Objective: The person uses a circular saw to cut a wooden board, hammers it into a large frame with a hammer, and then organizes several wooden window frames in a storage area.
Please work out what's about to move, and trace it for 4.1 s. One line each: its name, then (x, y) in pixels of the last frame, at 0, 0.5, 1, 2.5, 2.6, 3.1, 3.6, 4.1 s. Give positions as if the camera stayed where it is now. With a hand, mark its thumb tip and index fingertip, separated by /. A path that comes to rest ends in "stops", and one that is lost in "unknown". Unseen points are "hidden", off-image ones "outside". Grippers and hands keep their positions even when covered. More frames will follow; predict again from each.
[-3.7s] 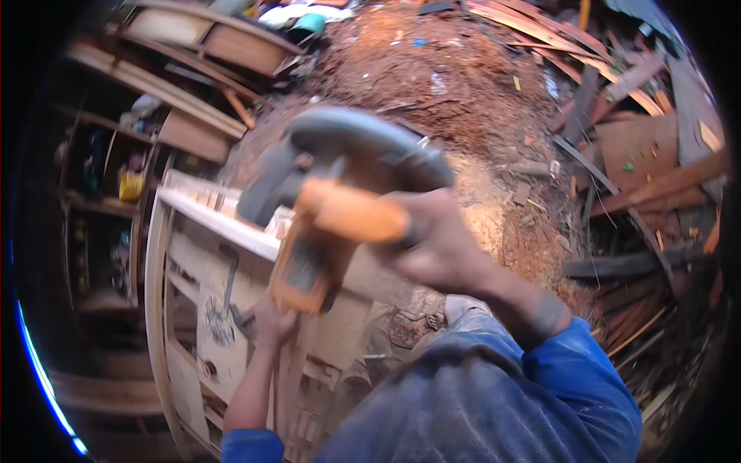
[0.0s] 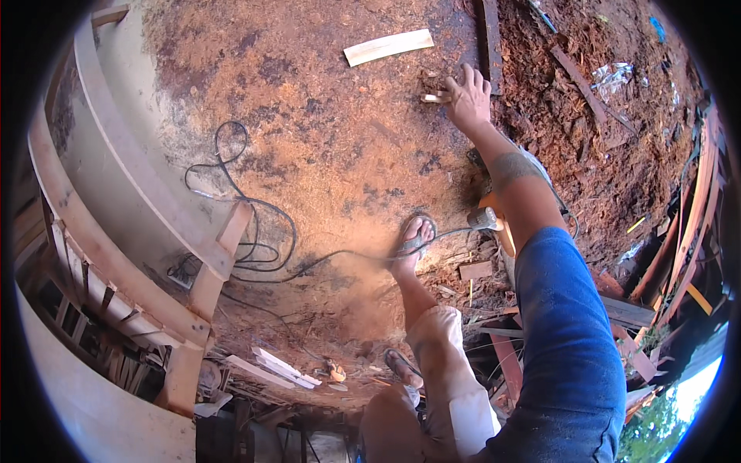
long reddish-brown wooden strip: (388, 47) (383, 50) (261, 327) outside outside outside outside outside
bundle of pale wooden strips: (438, 98) (375, 50) (260, 347) outside outside outside outside outside
right hand: (449, 93)/(448, 84) (395, 54)/(389, 33) (292, 321)/(275, 304) outside outside outside (459, 428)/(456, 423) outside

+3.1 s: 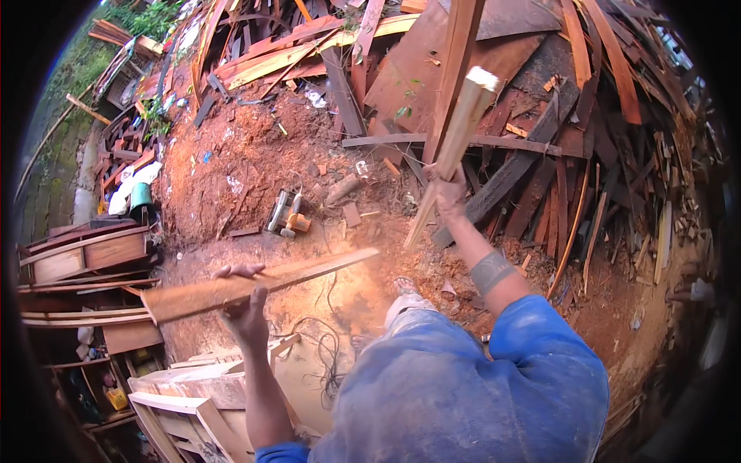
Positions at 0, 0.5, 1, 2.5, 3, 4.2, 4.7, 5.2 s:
long reddish-brown wooden strip: (261, 284) (260, 385) outside (146, 416) (184, 442) (194, 445) (189, 444) (195, 449)
bundle of pale wooden strips: (452, 150) (443, 148) (361, 347) hidden hidden (167, 412) stops
left hand: (263, 287)/(229, 267) (233, 405)/(223, 406) outside (188, 438)/(193, 446) (191, 444)/(193, 452) outside outside (181, 441)/(186, 444)
right hand: (424, 168)/(434, 164) (398, 216)/(406, 218) (359, 328)/(348, 320) (168, 276)/(167, 272) (147, 309)/(147, 304) (141, 394)/(142, 403) (140, 397)/(142, 405) (212, 450)/(215, 455)

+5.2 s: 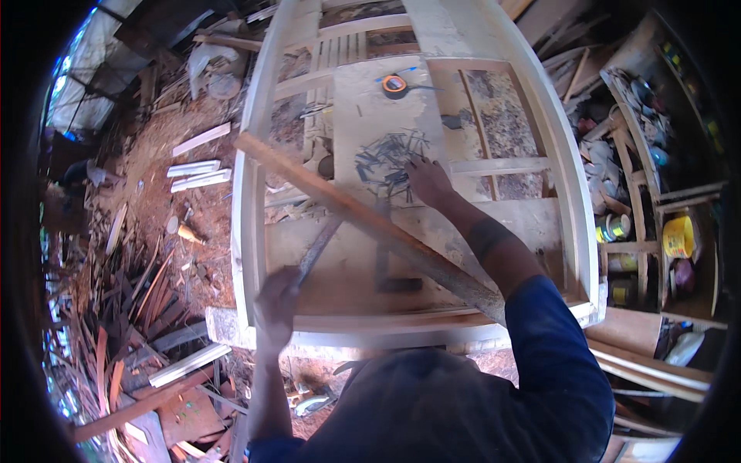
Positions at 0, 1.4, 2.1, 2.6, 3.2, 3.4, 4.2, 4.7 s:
long reddish-brown wooden strip: (373, 225) (373, 225) (410, 237) (411, 231) (413, 235) (406, 234) (401, 222) (399, 227)
claw hammer with wooden handle: (316, 250) (343, 228) (492, 389) (534, 383) (549, 352) (595, 352) (562, 366) hidden
left hand: (292, 283)/(293, 272) (257, 377)/(261, 372) (481, 314)/(481, 306) (524, 307)/(526, 302) (525, 315)/(530, 311) (518, 312)/(527, 311) (475, 253)/(470, 247) (471, 255)/(468, 249)
right hand: (412, 179)/(410, 167) (314, 239)/(323, 233) (472, 430)/(473, 428) (518, 431)/(517, 425) (541, 403)/(552, 398) (552, 414)/(559, 410) (534, 417)/(538, 420) outside

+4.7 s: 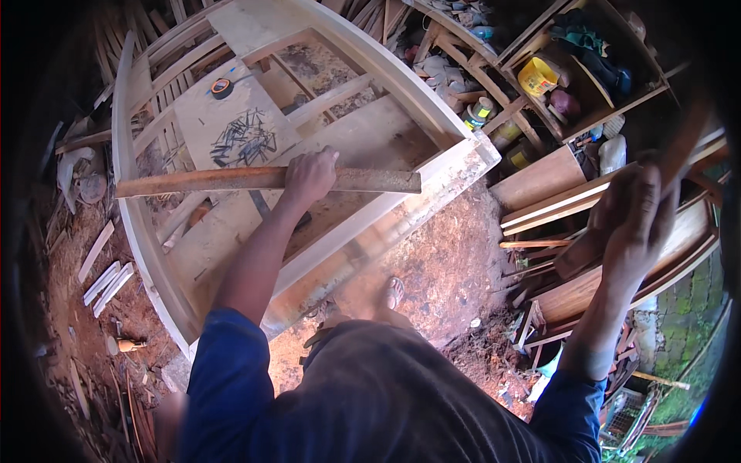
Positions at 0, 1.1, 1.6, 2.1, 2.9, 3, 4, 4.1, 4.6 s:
long reddish-brown wooden strip: (266, 178) (274, 175) (284, 168) (247, 179) (219, 177) (218, 177) (194, 183) (208, 179) (237, 173)
claw hammer with wooden handle: (666, 162) (516, 183) (453, 194) (425, 174) (286, 142) (268, 134) (99, 165) (113, 179) (297, 113)
left hand: (332, 157)/(329, 158) (335, 155)/(331, 159) (315, 162)/(307, 174) (359, 315)/(356, 317) (111, 199)/(111, 198) (113, 193)/(113, 192) (121, 193)/(121, 189) (123, 189)/(123, 186) (250, 223)/(249, 212)
right hand: (624, 168)/(607, 169) (506, 213)/(509, 208) (470, 220)/(480, 210) (443, 199)/(453, 200) (305, 153)/(316, 144) (286, 149)/(298, 141) (112, 183)/(122, 172) (123, 177)/(132, 167) (308, 147)/(318, 157)

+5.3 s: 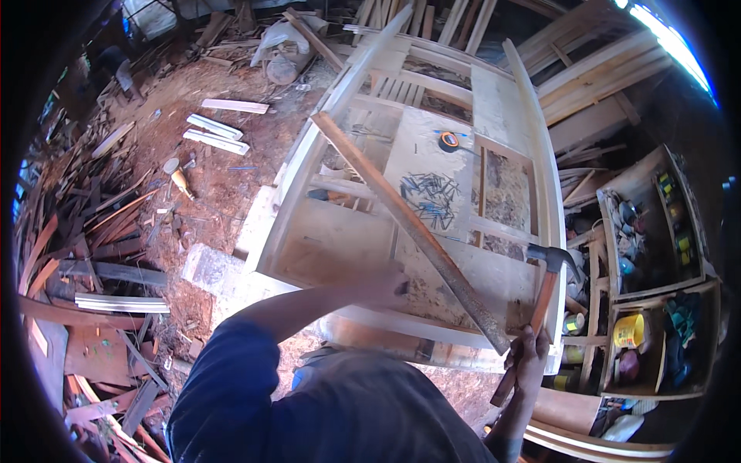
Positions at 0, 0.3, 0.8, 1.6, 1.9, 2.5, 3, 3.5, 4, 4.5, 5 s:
claw hammer with wooden handle: (542, 303) (542, 286) (494, 235) (422, 189) (424, 133) (424, 135) (378, 121) (263, 99) (339, 66) (320, 60) (396, 115)
dark metal try square: (395, 264) (329, 217) (286, 240) (289, 243) (286, 244) (289, 248) (293, 249) stops
left hand: (400, 292)/(401, 287) (359, 257)/(365, 249) (308, 286)/(308, 286) (308, 290)/(305, 293) (307, 287)/(306, 292) (309, 291)/(304, 298) (311, 298)/(307, 302) (309, 300)/(306, 303) (307, 287)/(304, 290) (305, 284)/(301, 288) (310, 308)/(307, 306)
right hand: (529, 327)/(524, 330) (531, 307)/(525, 313) (489, 266)/(483, 269) (417, 220)/(416, 223) (402, 207)/(407, 205) (407, 209)/(410, 214) (392, 157)/(398, 158) (287, 100)/(272, 97) (347, 75)/(344, 71) (324, 73)/(322, 66) (399, 167)/(405, 172)

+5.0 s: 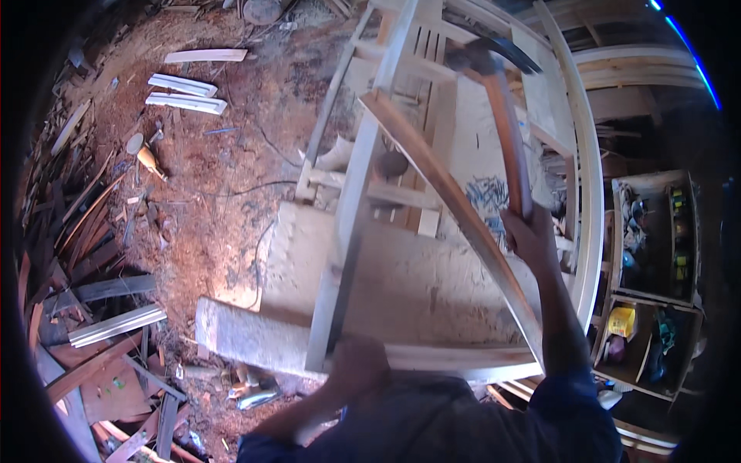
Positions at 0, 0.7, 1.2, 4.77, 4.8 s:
claw hammer with wooden handle: (506, 127) (601, 265) (595, 254) (443, 78) (437, 74)
left hand: (382, 366)/(375, 360) (382, 340)/(375, 342) (379, 341)/(373, 343) (376, 353)/(371, 355) (376, 353)/(371, 355)
right hand: (508, 212)/(510, 216) (555, 316)/(553, 321) (549, 311)/(547, 317) (441, 82)/(437, 91) (443, 82)/(439, 91)

